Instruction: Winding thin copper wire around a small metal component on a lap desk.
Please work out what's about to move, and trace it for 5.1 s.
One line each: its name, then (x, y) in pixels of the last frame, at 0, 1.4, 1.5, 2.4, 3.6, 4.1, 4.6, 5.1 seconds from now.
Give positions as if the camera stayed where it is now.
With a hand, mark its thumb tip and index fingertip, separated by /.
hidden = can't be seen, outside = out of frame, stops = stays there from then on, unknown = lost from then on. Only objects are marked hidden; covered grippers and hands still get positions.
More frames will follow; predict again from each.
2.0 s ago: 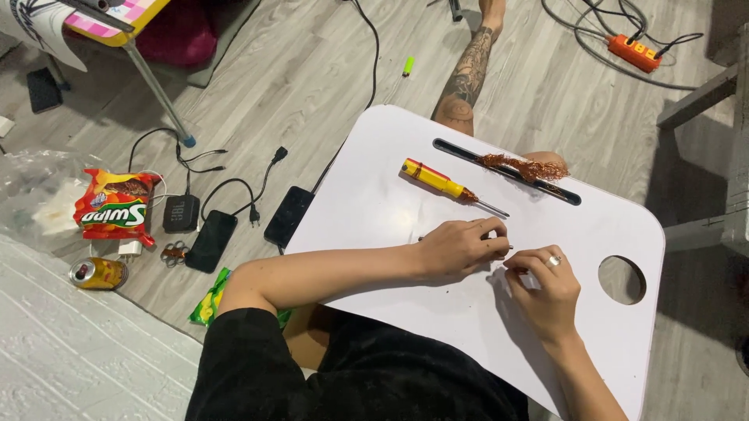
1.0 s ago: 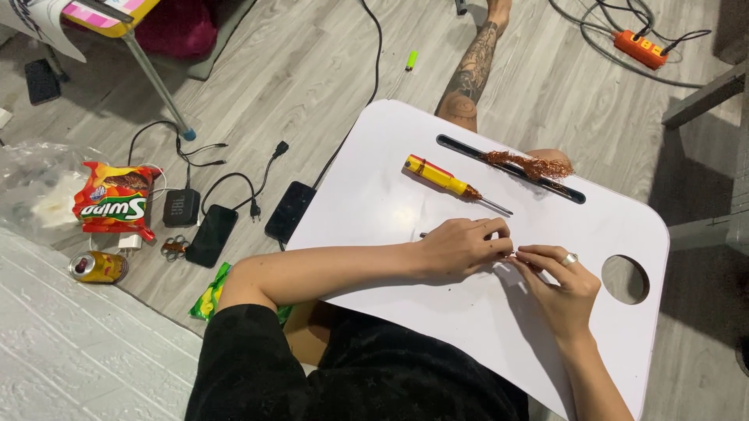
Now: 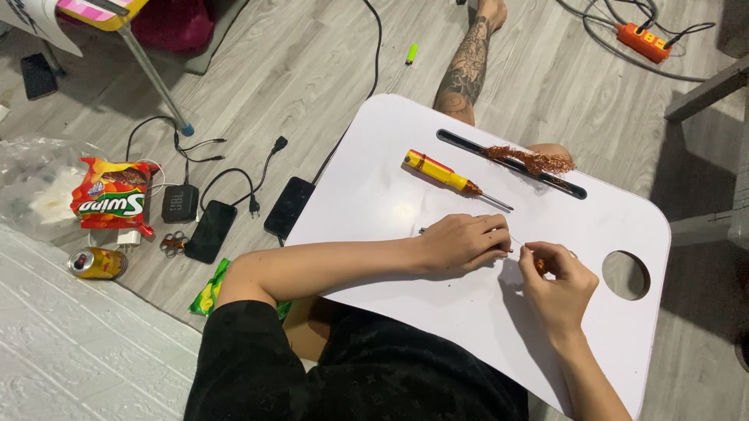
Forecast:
copper-wound motor armature: (465, 236) (476, 235) (478, 240) (478, 223) (477, 222) (493, 227) (483, 254) (485, 245)
small coil of thin copper wire: (541, 265) (552, 252) (550, 252) (529, 264) hidden hidden (512, 271) hidden
left hand: (504, 253)/(496, 248) (501, 242)/(498, 239) (497, 251)/(498, 243) (494, 235)/(492, 230) (487, 232)/(499, 223) (498, 233)/(523, 217) (501, 273)/(521, 263) (503, 253)/(515, 244)
right hand: (527, 247)/(529, 245) (543, 249)/(537, 244) (545, 248)/(537, 243) (513, 251)/(510, 247) (510, 259)/(505, 257) (510, 257)/(501, 256) (522, 250)/(518, 256) (526, 249)/(522, 254)

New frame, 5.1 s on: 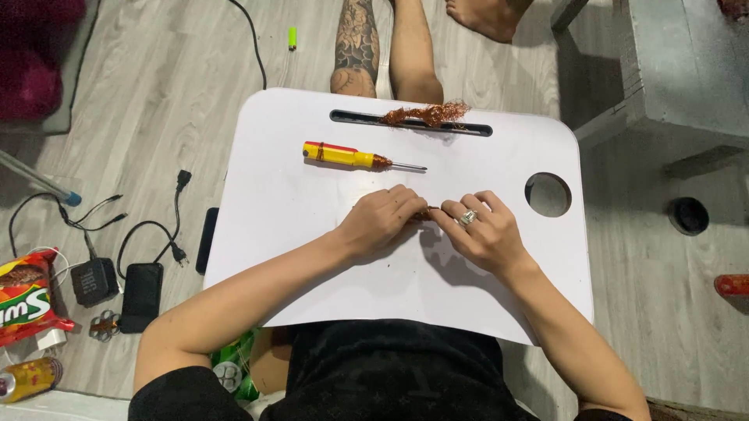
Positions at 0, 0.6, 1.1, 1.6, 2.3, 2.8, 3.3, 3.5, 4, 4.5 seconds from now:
copper-wound motor armature: (404, 215) (402, 200) (398, 190) stops
small coil of thin copper wire: hidden hidden (440, 213) (434, 217) (417, 212) (431, 213) (440, 213) (440, 215) (473, 221) (473, 219)
left hand: (423, 217)/(430, 206) (418, 205)/(418, 191) (412, 198)/(425, 190) (410, 200)/(420, 200) (412, 201)/(413, 203) (414, 202)/(415, 203) (418, 207)/(418, 205) (418, 207)/(417, 208) (415, 199)/(414, 203) (415, 198)/(416, 202)
right hand: (439, 209)/(438, 213) (413, 233)/(415, 223) (427, 211)/(438, 205) (427, 224)/(437, 211) (419, 223)/(424, 207) (426, 219)/(429, 209) (430, 215)/(429, 206) (431, 218)/(430, 202) (466, 218)/(454, 226) (442, 219)/(452, 215)

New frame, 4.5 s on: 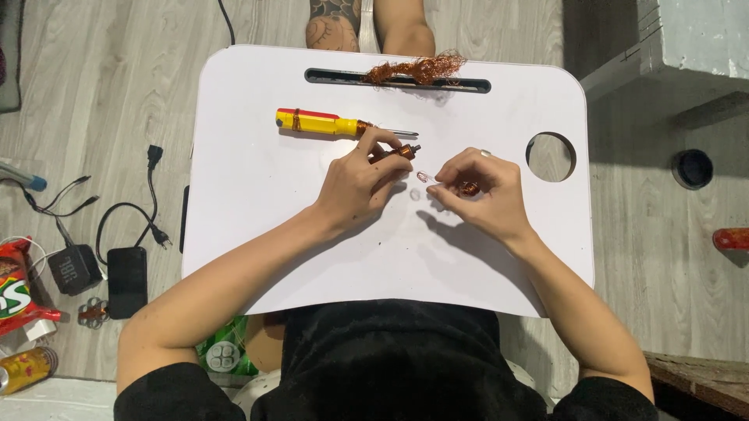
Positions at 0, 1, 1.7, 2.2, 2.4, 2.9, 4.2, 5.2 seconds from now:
small coil of thin copper wire: (467, 187) (452, 185) (450, 183) (447, 182) (444, 183) hidden hidden hidden
left hand: (404, 167)/(406, 172) (412, 174)/(413, 176) (410, 175)/(410, 174) (408, 176)/(409, 172) (404, 174)/(408, 173) (411, 187)/(409, 183) (417, 189)/(405, 180) (412, 182)/(405, 179)
right hand: (434, 189)/(445, 184) (425, 189)/(428, 176) (425, 184)/(424, 173) (427, 186)/(421, 178) (427, 186)/(421, 181) (443, 168)/(433, 179) (436, 170)/(428, 181) (439, 175)/(428, 170)

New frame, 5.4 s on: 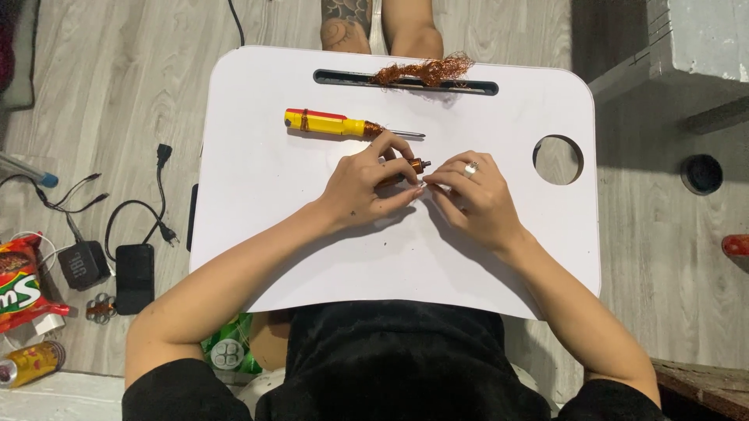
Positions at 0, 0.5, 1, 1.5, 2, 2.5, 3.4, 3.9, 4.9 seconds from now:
small coil of thin copper wire: hidden (470, 196) (470, 194) (470, 192) (461, 197) (455, 201) (461, 190) (455, 178) (442, 156)
left hand: (422, 193)/(411, 182) (424, 199)/(410, 182) (422, 194)/(412, 182) (416, 179)/(410, 176) stops
right hand: (432, 183)/(427, 179) (444, 177)/(437, 175) (434, 184)/(430, 189) (447, 173)/(443, 174) (439, 181)/(435, 182) (431, 185)/(430, 186) (440, 176)/(441, 178) (445, 170)/(441, 173) (456, 166)/(449, 162)

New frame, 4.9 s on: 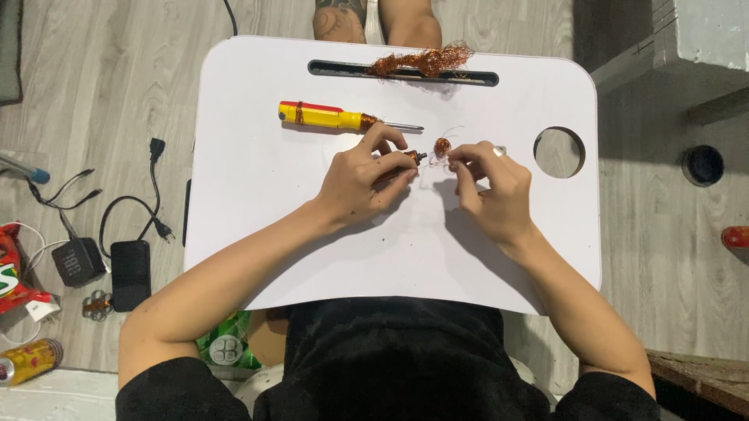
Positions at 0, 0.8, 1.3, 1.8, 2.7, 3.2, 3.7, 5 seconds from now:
copper-wound motor armature: (390, 163) (384, 154) (385, 154) (396, 165) (351, 115) (297, 79) (330, 109) (311, 96)
small coil of thin copper wire: (441, 147) (416, 163) (416, 158) (426, 168) hidden hidden (614, 160) (581, 182)
left hand: (416, 171)/(413, 168) (406, 160)/(406, 158) (408, 161)/(408, 160) (419, 168)/(417, 170) (378, 116)/(375, 122) (318, 67)/(322, 69) (355, 98)/(358, 103) (338, 87)/(335, 92)
right hand: (455, 158)/(449, 154) (618, 118)/(619, 106) (547, 152)/(526, 143) (407, 190)/(433, 149) (474, 179)/(460, 180) (546, 170)/(543, 186) (591, 163)/(581, 178) (492, 165)/(480, 171)

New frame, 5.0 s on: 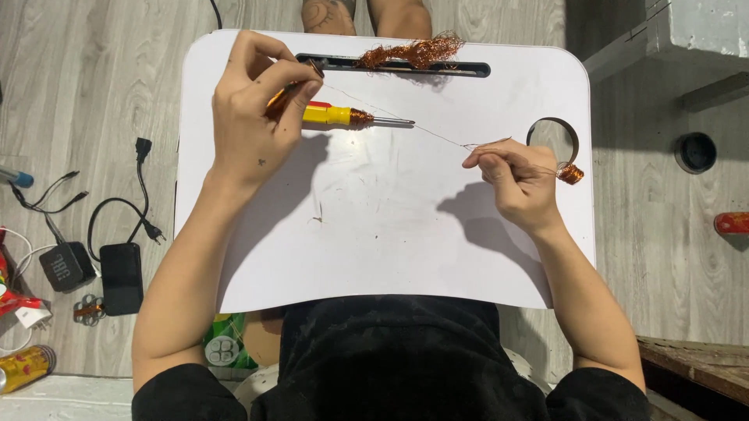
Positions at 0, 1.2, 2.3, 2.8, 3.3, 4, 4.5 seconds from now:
copper-wound motor armature: (290, 89) hidden (355, 149) stops
small coil of thin copper wire: (570, 174) (570, 197) hidden hidden hidden (375, 203) (412, 192)
left hand: (320, 79)/(317, 84) (364, 165)/(381, 156) (431, 190)/(441, 189) (425, 185)/(435, 177) (420, 178)/(433, 170) (425, 192)/(408, 196) (419, 163)/(402, 165)
right hand: (481, 157)/(469, 164) (487, 146)/(478, 152) (455, 181)/(451, 176) (455, 188)/(444, 182) (460, 174)/(451, 175) (415, 186)/(430, 157) (413, 193)/(423, 182)

